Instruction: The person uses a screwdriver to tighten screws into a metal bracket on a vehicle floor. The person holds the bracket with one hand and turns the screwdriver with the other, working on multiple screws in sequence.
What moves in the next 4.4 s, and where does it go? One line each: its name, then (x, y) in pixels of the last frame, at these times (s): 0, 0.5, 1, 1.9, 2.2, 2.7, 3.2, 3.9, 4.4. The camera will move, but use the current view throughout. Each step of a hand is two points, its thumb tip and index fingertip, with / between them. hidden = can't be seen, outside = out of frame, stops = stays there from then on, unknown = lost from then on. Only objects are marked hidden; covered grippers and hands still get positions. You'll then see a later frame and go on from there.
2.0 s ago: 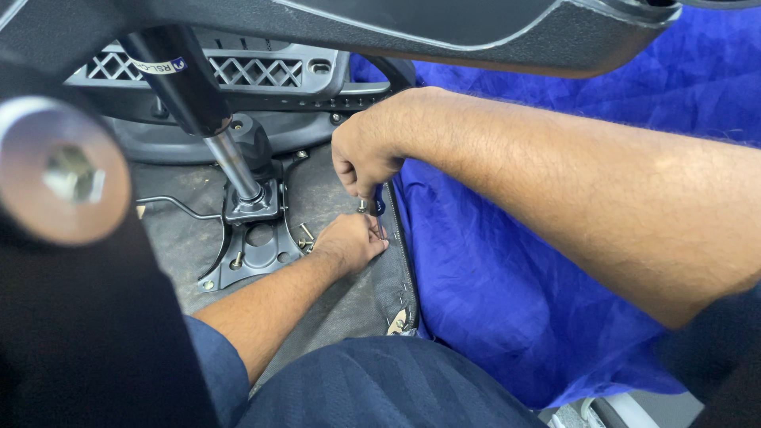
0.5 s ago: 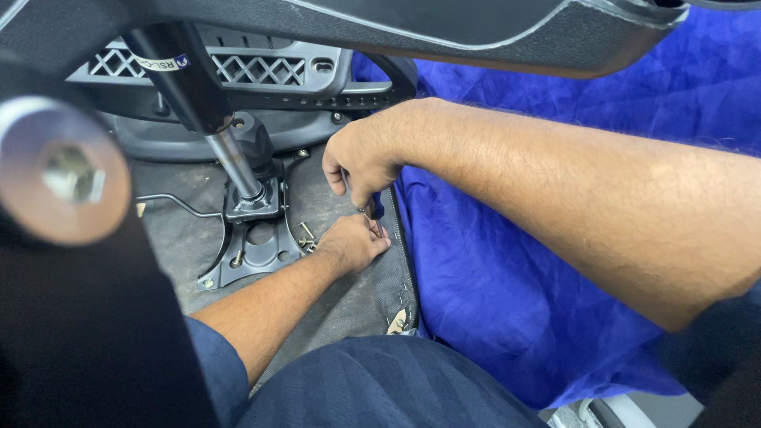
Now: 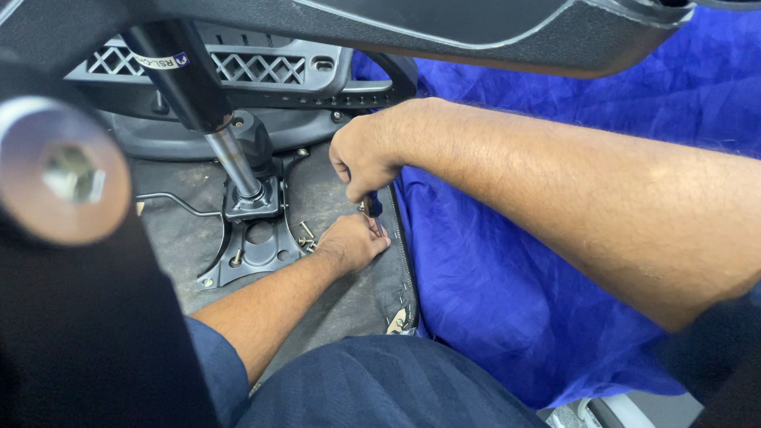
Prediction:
right hand: (359, 205)/(354, 181) (350, 191)/(389, 192) (367, 196)/(367, 183) (365, 211)/(368, 192) (356, 196)/(363, 192) (363, 200)/(363, 188) (368, 203)/(365, 195) stops

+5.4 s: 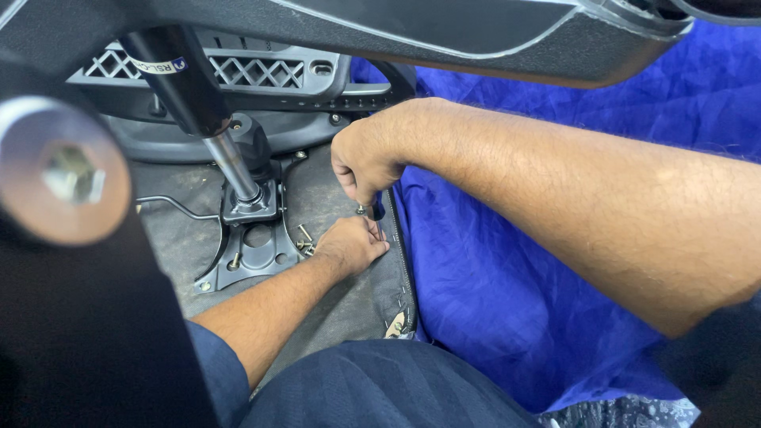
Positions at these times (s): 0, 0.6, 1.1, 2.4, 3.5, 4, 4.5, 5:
right hand: (371, 207)/(369, 202) (370, 206)/(366, 197) (374, 205)/(361, 199) (351, 201)/(375, 198) (376, 200)/(355, 182) (346, 184)/(337, 183) (353, 191)/(359, 187) (352, 193)/(358, 188)

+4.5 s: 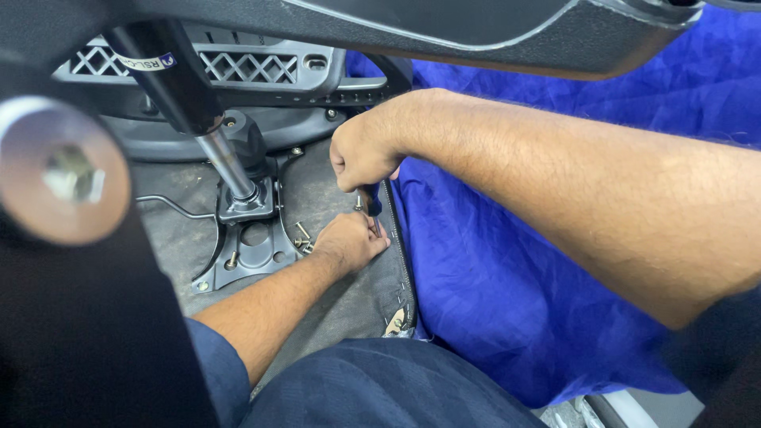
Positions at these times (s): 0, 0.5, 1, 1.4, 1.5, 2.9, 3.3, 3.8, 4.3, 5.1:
right hand: (349, 187)/(355, 183) (348, 189)/(354, 184) (364, 206)/(339, 198) (336, 201)/(335, 206) (347, 198)/(336, 200) (366, 209)/(343, 204) (335, 206)/(336, 205) (342, 190)/(372, 185) (366, 202)/(360, 188) (354, 188)/(346, 180)

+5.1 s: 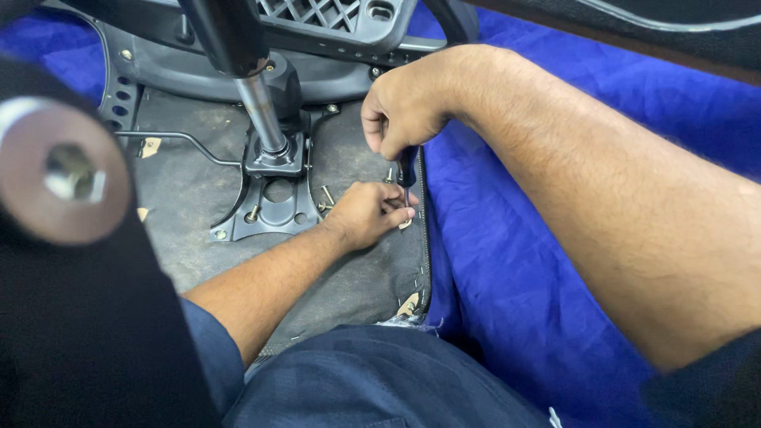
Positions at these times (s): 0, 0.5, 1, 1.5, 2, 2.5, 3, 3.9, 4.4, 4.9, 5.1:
black-handled screwdriver: (407, 170) (403, 160) (401, 156) (411, 154) (409, 160) stops
left hand: (412, 214)/(408, 211) (411, 213)/(407, 209) (411, 215)/(403, 208) (400, 224)/(406, 213) (392, 240)/(408, 216) (397, 249)/(410, 218) (399, 249)/(410, 218) stops
right hand: (392, 159)/(383, 149) (395, 150)/(393, 130) (370, 103)/(375, 109) (415, 72)/(396, 111) (399, 103)/(400, 107) (416, 101)/(387, 108) (400, 111)/(395, 112) (409, 103)/(404, 109) (416, 105)/(411, 105) (406, 107)/(402, 115) (406, 106)/(400, 115)

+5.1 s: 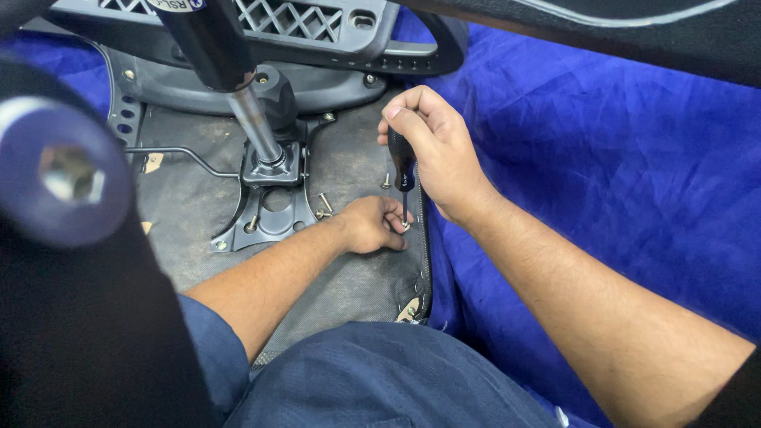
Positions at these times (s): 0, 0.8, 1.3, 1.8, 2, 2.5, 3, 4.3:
left hand: (403, 251)/(408, 226) (406, 245)/(410, 224) (408, 244)/(408, 228) (407, 234)/(407, 226) stops

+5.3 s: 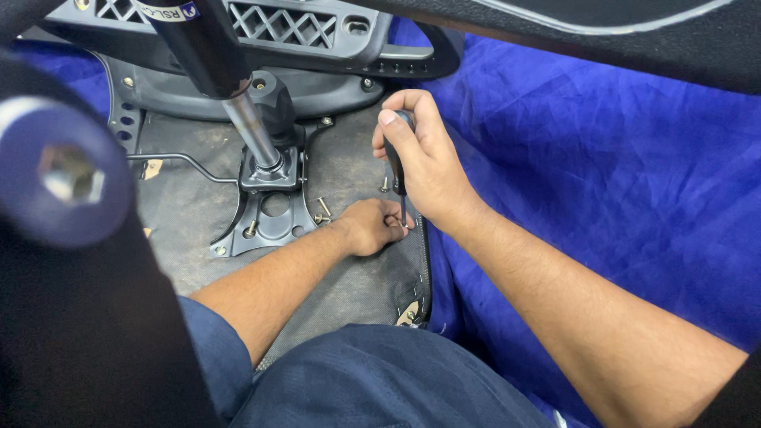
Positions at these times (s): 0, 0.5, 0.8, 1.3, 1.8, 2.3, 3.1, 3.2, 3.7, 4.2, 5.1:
right hand: (388, 116)/(385, 114) (394, 115)/(379, 123) (389, 115)/(390, 120) (391, 116)/(377, 129) (380, 119)/(376, 124) (384, 121)/(380, 125) (392, 121)/(381, 141) (389, 122)/(381, 140) (384, 119)/(374, 136) (378, 128)/(384, 131) (384, 127)/(386, 130)

